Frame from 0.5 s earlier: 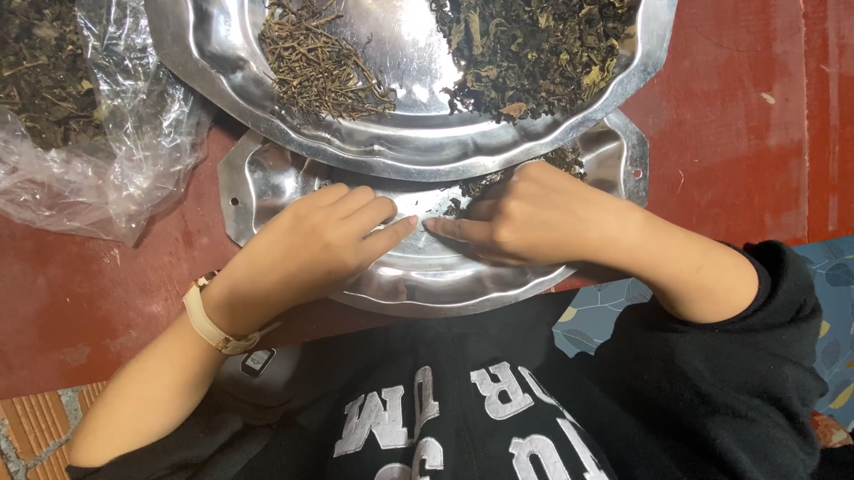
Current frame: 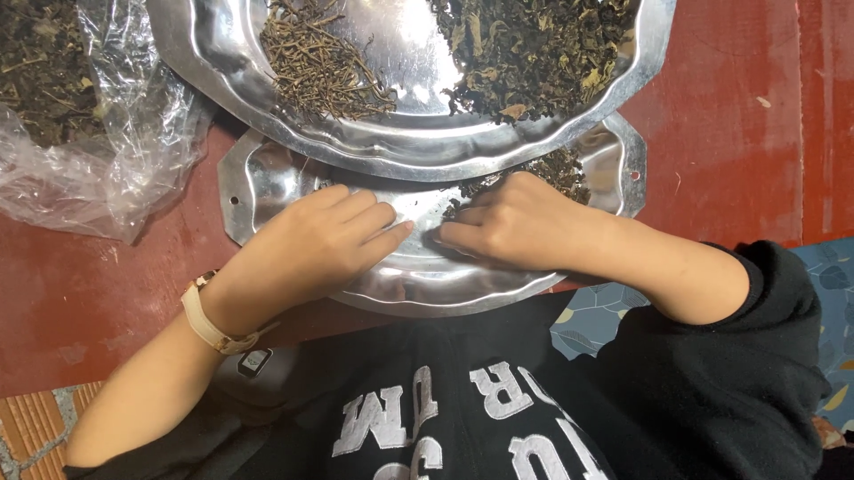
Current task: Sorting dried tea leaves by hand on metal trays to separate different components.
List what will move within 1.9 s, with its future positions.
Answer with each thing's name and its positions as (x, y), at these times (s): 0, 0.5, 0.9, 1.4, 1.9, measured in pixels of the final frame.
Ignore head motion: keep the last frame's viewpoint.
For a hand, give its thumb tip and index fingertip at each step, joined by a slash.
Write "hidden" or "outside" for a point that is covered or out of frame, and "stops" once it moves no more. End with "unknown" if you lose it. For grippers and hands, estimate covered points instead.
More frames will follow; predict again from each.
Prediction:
left hand: (375, 242)/(405, 220) (375, 243)/(403, 222) (385, 254)/(408, 230) (421, 259)/(421, 248) (417, 247)/(415, 259)
right hand: (462, 240)/(451, 230) (448, 235)/(460, 226) (446, 244)/(448, 225) (447, 239)/(446, 230) (445, 251)/(451, 243)

